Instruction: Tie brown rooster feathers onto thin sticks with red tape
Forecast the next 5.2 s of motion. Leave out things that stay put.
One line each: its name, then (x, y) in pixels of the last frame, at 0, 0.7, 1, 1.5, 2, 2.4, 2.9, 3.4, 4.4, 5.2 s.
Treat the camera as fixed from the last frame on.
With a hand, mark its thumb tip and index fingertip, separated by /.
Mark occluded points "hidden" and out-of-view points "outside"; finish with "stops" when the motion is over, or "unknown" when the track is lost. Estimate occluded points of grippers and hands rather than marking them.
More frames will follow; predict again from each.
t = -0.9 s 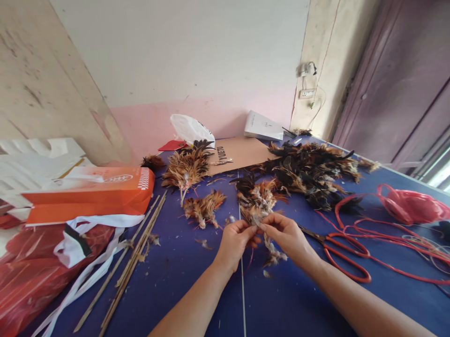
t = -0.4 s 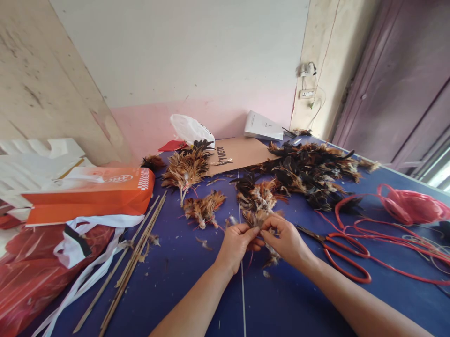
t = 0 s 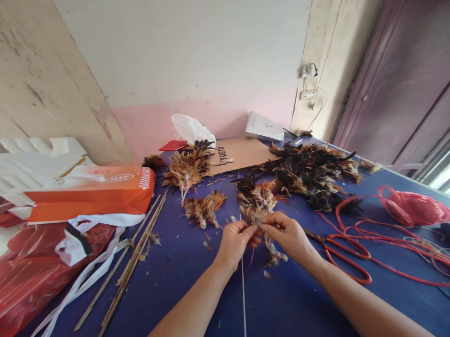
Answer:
small bunch of brown feathers: (255, 218) (243, 211) (241, 211) (244, 212) (256, 224) (256, 223) (257, 218) (259, 221) (245, 216) (231, 213)
left hand: (258, 225)/(260, 231) (248, 219)/(248, 222) (246, 218)/(245, 224) (249, 220)/(250, 221) (255, 229)/(257, 231) (257, 231)/(256, 232) (258, 226)/(259, 227) (263, 235)/(264, 238) (251, 223)/(251, 223) (236, 216)/(236, 217)
right hand: (264, 225)/(265, 230) (287, 205)/(285, 208) (279, 218)/(280, 216) (284, 213)/(281, 213) (276, 226)/(265, 225) (275, 223)/(266, 217) (262, 226)/(261, 230) (262, 229)/(262, 232) (273, 218)/(270, 214) (245, 200)/(245, 202)

